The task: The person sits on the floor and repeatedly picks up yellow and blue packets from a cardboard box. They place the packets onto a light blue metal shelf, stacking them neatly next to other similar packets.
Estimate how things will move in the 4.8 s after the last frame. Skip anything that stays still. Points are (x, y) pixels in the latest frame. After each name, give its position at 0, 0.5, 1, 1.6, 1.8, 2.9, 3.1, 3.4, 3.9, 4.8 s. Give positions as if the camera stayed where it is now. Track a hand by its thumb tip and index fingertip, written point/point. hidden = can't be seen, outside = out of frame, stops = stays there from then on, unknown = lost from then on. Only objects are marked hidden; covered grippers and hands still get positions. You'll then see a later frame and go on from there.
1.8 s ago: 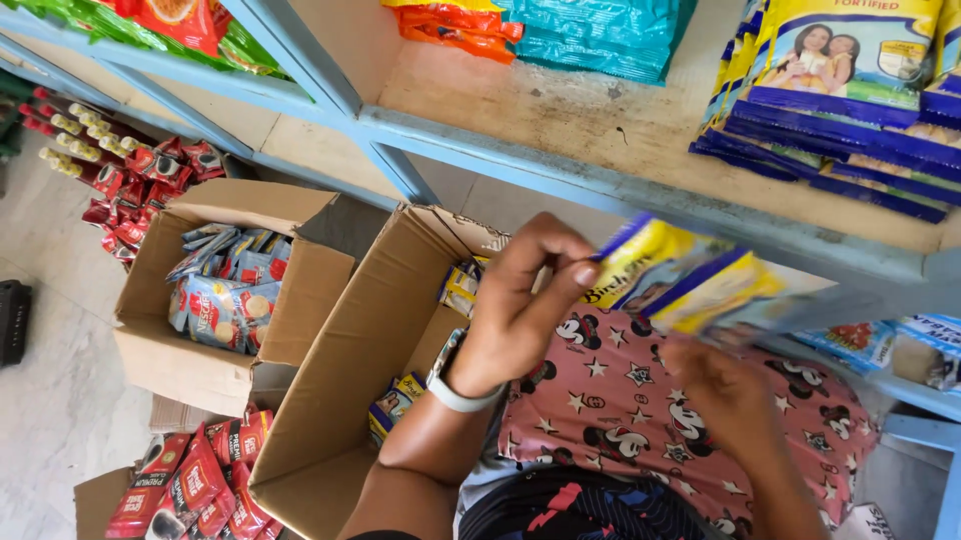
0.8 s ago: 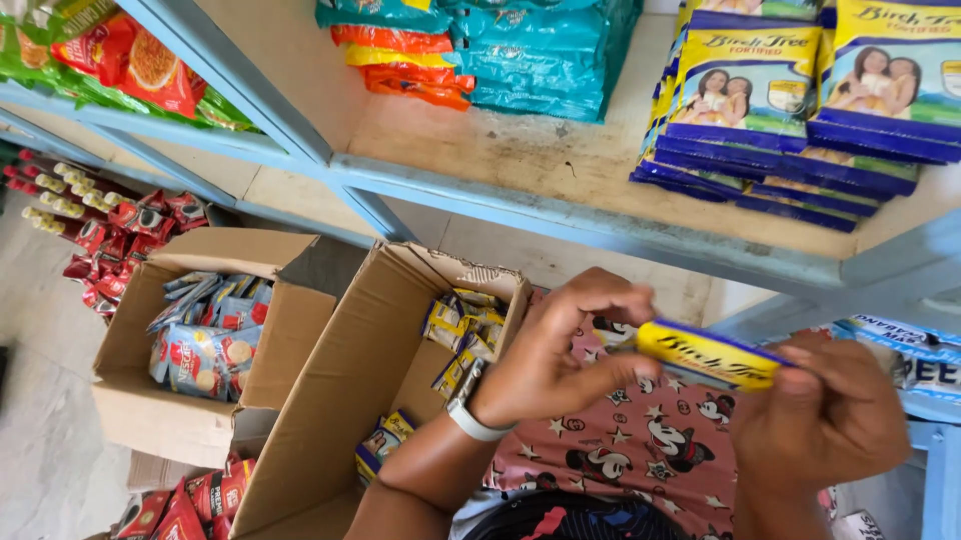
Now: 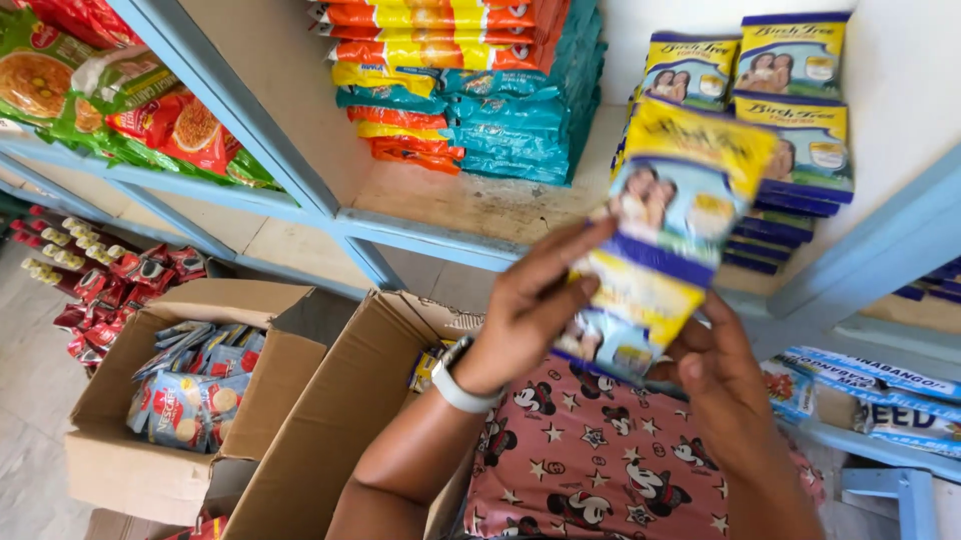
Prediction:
yellow and blue Birch Tree twin packet: (661, 247) (660, 154) (696, 100) (694, 104) (687, 111) hidden hidden hidden hidden hidden
left hand: (594, 290)/(615, 242) (647, 150)/(640, 104) (682, 102)/(675, 69) (748, 90)/(724, 50) (752, 88)/(732, 57) (393, 509)/(331, 529) (433, 488)/(385, 493) (479, 444)/(471, 420) (427, 427)/(418, 423) (476, 400)/(477, 371)
right hand: (690, 356)/(688, 284) (681, 298)/(673, 244) (686, 327)/(679, 296) (630, 265)/(667, 205) (630, 267)/(665, 214) (417, 486)/(425, 467) (423, 481)/(428, 460) (423, 482)/(429, 463) (421, 481)/(434, 466) (472, 413)/(483, 352)

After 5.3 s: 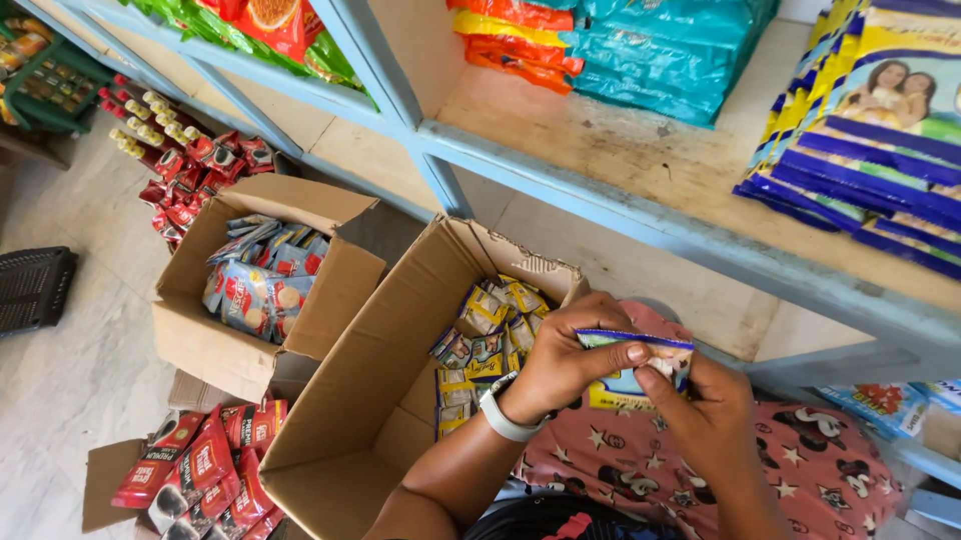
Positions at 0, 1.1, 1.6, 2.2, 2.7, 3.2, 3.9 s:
yellow and blue Birch Tree twin packet: (637, 368) (815, 396) (736, 407) (741, 417) (839, 404) (819, 408) outside
left hand: (641, 355)/(639, 344) (675, 415)/(682, 375) (743, 429)/(754, 399) (754, 388)/(753, 335) (744, 430)/(743, 328) (736, 431)/(801, 407) outside
right hand: (645, 372)/(645, 357) outside/(957, 361) (714, 420)/(744, 383) (706, 434)/(738, 393) (796, 410)/(849, 387) (809, 396)/(863, 369) outside

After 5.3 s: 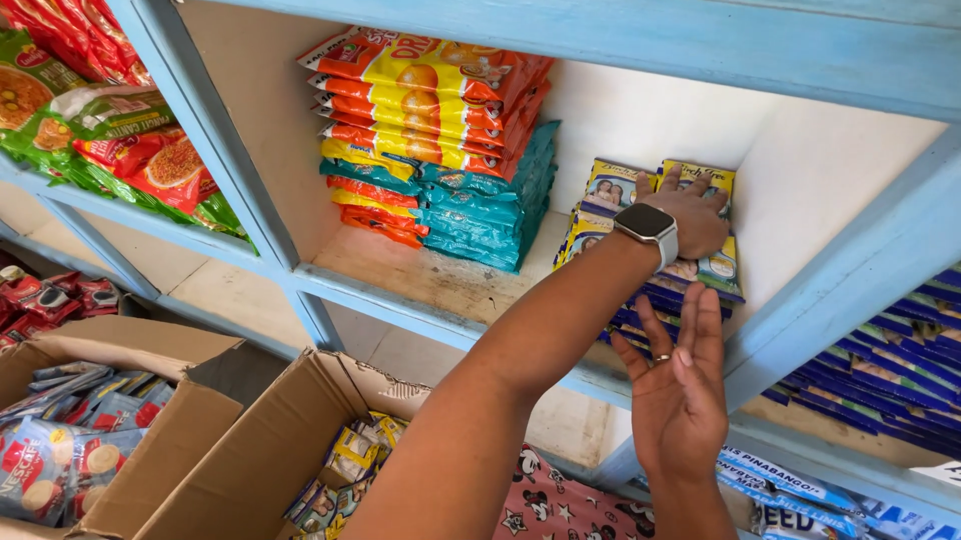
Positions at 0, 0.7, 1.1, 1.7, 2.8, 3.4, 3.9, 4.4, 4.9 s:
yellow and blue Birch Tree twin packet: (698, 233) (682, 252) stops
yellow and blue Birch Tree twin packet: hidden hidden hidden hidden (368, 458) (513, 499) (459, 468) (543, 491) (524, 504)
left hand: (727, 223)/(725, 191) (628, 299)/(644, 279) (407, 439)/(411, 438) outside (363, 471)/(352, 461) outside/(476, 523) (448, 464)/(441, 434) (489, 473)/(492, 456) (500, 473)/(495, 471)
right hand: (681, 350)/(705, 287) (540, 441)/(547, 359) (400, 513)/(408, 471) (390, 516)/(405, 508) (435, 501)/(434, 474) (568, 461)/(564, 457) (563, 537)/(566, 519) (546, 522)/(546, 499) (563, 506)/(553, 489)

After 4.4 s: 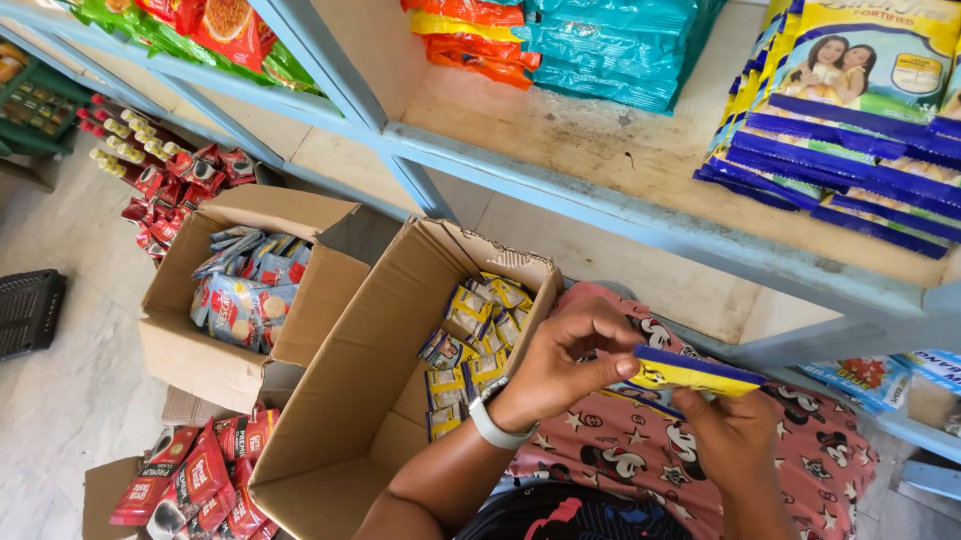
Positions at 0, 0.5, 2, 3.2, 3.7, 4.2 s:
yellow and blue Birch Tree twin packet: (691, 376) (669, 392) (756, 351) (880, 69) outside outside
left hand: (632, 368)/(636, 347) (645, 365)/(637, 360) (670, 411)/(697, 364) (860, 98)/(884, 9) outside outside
right hand: (684, 396)/(684, 373) (715, 394)/(701, 372) (801, 369)/(784, 338) (894, 218)/(912, 159) (925, 228)/outside outside

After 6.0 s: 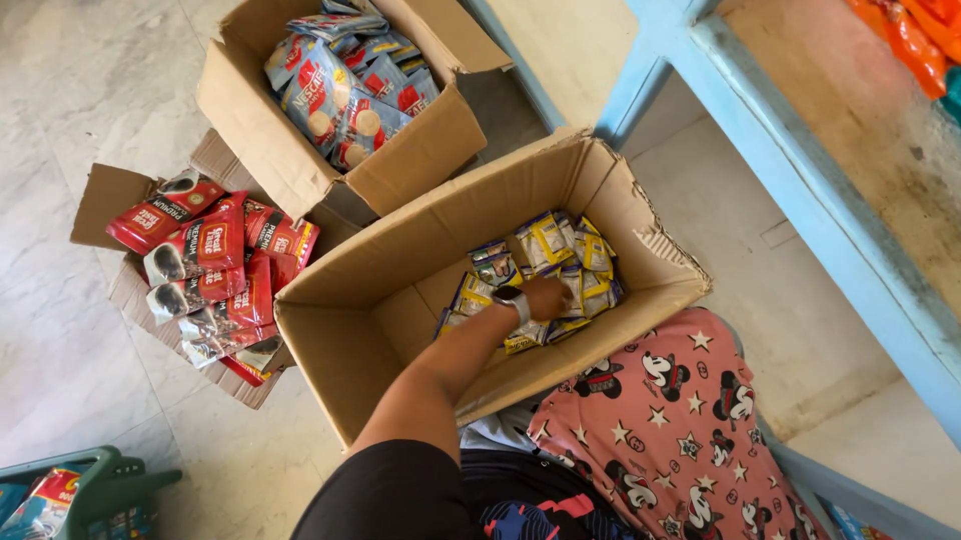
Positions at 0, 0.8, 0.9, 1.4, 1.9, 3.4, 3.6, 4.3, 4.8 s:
yellow and blue Birch Tree twin packet: hidden hidden hidden (540, 282) (734, 449) outside outside outside (817, 451)
left hand: (572, 306)/(572, 301) (526, 284)/(529, 276) (519, 273)/(519, 264) (547, 249)/(545, 232) (716, 317)/(731, 320) outside outside outside (799, 466)/(820, 439)

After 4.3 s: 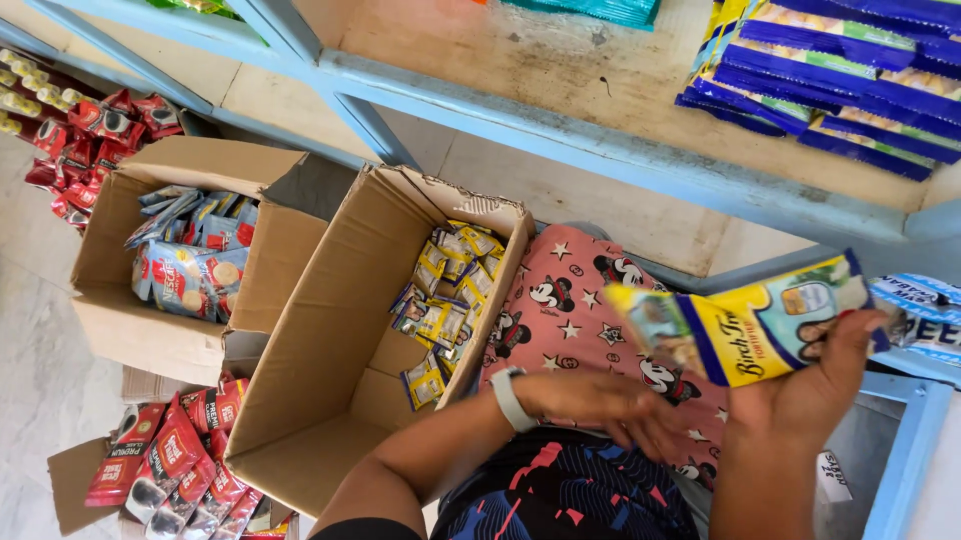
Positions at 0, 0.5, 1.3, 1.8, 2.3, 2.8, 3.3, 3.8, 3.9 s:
yellow and blue Birch Tree twin packet: (736, 327) (595, 265) (673, 319) (673, 331) (762, 256) outside outside outside outside
left hand: (647, 397)/(682, 409) (588, 284)/(597, 255) (638, 321)/(636, 311) (643, 322)/(639, 312) (745, 262)/(741, 114) outside outside outside outside
right hand: (872, 328)/(836, 287) (699, 335)/(706, 319) (692, 330)/(706, 311) (633, 351)/(635, 327) (777, 280)/(770, 246) outside outside outside outside

